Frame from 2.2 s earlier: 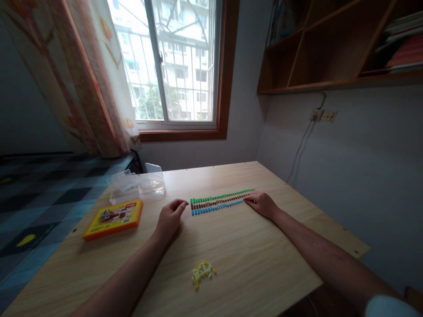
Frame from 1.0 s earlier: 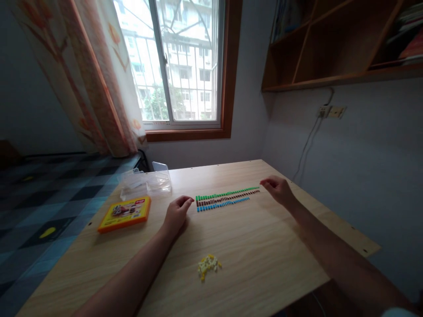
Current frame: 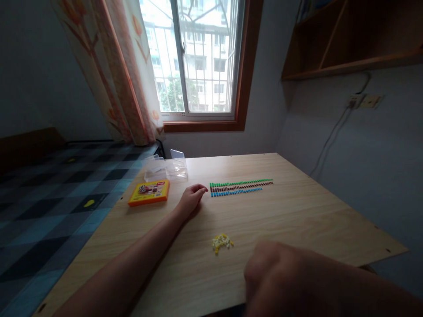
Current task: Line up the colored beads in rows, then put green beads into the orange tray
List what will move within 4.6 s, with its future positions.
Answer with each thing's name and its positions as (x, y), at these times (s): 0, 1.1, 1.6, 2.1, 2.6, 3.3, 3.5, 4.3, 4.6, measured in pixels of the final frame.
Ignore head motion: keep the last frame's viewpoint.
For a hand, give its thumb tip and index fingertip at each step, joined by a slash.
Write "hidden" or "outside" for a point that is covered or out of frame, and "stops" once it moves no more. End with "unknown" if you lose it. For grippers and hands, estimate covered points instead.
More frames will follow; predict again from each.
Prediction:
left hand: (208, 190)/(209, 193) (214, 238)/(202, 235) (209, 234)/(200, 229) (214, 236)/(202, 231) (208, 238)/(200, 229) (212, 262)/(202, 251) (217, 258)/(204, 251) (206, 244)/(200, 243) (205, 241)/(198, 239)
right hand: (251, 303)/(228, 283) (232, 233)/(216, 239) (234, 228)/(222, 234) (235, 230)/(225, 239) (237, 231)/(226, 240) (243, 233)/(231, 243) (243, 233)/(232, 243) (246, 234)/(239, 242) (238, 231)/(228, 235)

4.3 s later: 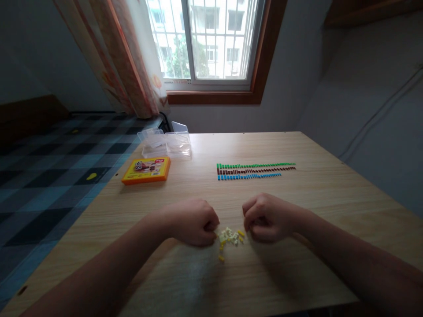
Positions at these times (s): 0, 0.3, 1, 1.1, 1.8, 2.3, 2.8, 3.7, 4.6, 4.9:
pile of cream beads: (229, 235) (229, 235) (229, 242) (229, 241) (227, 236) (228, 235) (229, 229) (229, 229) (229, 224) (227, 223)
left hand: (208, 236)/(200, 235) (207, 233)/(198, 230) (207, 233)/(199, 229) (207, 232)/(199, 228) (216, 227)/(202, 224) (217, 234)/(204, 230) (222, 235)/(206, 231) (222, 237)/(207, 233) (227, 227)/(210, 230) (226, 210)/(208, 221)
right hand: (258, 228)/(249, 238) (248, 223)/(235, 227) (230, 255)/(220, 243) (228, 258)/(218, 245) (239, 242)/(237, 243) (235, 246)/(235, 238) (233, 225)/(236, 224) (241, 229)/(245, 227) (235, 227)/(243, 225) (238, 218)/(246, 216)

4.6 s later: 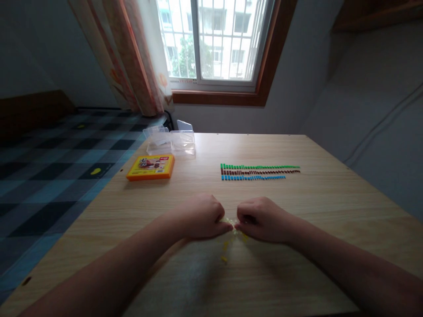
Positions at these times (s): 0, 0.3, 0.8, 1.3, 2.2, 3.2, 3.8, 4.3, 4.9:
cream bead: hidden hidden hidden hidden hidden hidden hidden (228, 227) (239, 199)
pile of cream beads: (232, 225) (229, 223) (229, 223) (229, 223) (227, 221) (225, 222) (224, 221) (225, 220) (228, 217)
left hand: (230, 227)/(213, 229) (229, 210)/(211, 220) (217, 227)/(204, 218) (219, 229)/(206, 219) (217, 228)/(205, 219) (222, 221)/(204, 217) (224, 215)/(204, 214) (223, 218)/(203, 214) (221, 228)/(207, 223)
right hand: (238, 227)/(246, 226) (241, 218)/(249, 217) (248, 231)/(252, 225) (240, 236)/(247, 225) (235, 224)/(244, 221) (232, 230)/(229, 229) (234, 221)/(227, 223) (231, 229)/(230, 231) (242, 200)/(241, 204)

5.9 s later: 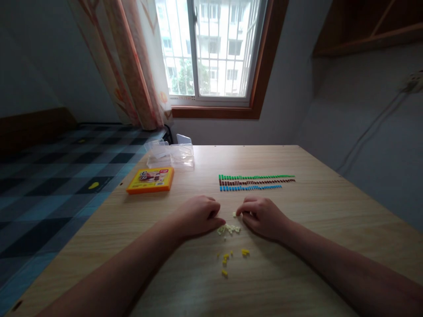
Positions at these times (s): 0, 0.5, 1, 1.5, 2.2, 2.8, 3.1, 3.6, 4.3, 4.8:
cream bead: (235, 214) (231, 214) (230, 216) (230, 215) (221, 194) stops
left hand: (221, 222)/(211, 221) (222, 216)/(228, 217) (224, 218)/(229, 221) (222, 217)/(231, 217) (216, 199)/(222, 196) (214, 199)/(221, 194) (217, 214)/(211, 215) (216, 225)/(204, 223) (226, 248)/(213, 236) (221, 242)/(211, 235)
right hand: (246, 215)/(237, 218) (243, 215)/(232, 217) (244, 218)/(232, 220) (243, 217)/(232, 218) (243, 216)/(233, 218) (244, 216)/(232, 217) (241, 226)/(226, 228) (239, 232)/(226, 233) (236, 237)/(229, 242) (248, 243)/(240, 250)

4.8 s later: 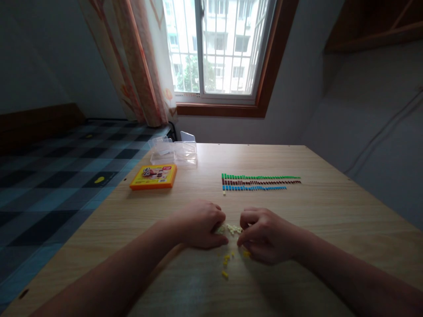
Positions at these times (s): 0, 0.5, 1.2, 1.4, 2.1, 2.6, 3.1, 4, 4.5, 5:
cream bead: (238, 243) (239, 211) (235, 206) (235, 206) (233, 201) (226, 195) stops
left hand: (222, 242)/(212, 234) (214, 225)/(203, 219) (218, 200)/(220, 198) (219, 199)/(226, 194) (220, 198)/(225, 195) (216, 198)/(225, 193) stops
right hand: (250, 245)/(241, 251) (246, 214)/(239, 215) (245, 207)/(238, 207) (245, 208)/(238, 207) (239, 204)/(232, 204) (234, 199)/(226, 198) (234, 196)/(226, 196) (233, 197)/(225, 196) (233, 196)/(225, 196) (234, 196)/(230, 200)

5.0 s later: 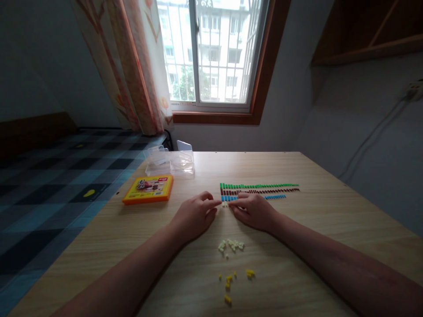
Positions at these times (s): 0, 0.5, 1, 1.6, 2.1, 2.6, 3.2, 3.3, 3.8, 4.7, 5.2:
left hand: (214, 210)/(223, 204) (216, 211)/(226, 205) (216, 210)/(226, 205) (218, 213)/(226, 208) (218, 211)/(224, 207) (217, 211)/(225, 206) (215, 206)/(219, 196) (215, 206)/(220, 196) (219, 228)/(211, 233) (214, 239)/(204, 239) (213, 239)/(205, 235)
right hand: (234, 208)/(230, 211) (233, 208)/(228, 211) (232, 208)/(224, 208) (231, 208)/(224, 207) (231, 207)/(226, 209) (231, 208)/(224, 207) (231, 207)/(225, 207) (232, 207)/(225, 207) (234, 213)/(228, 214) (231, 230)/(240, 232) (231, 228)/(242, 231)

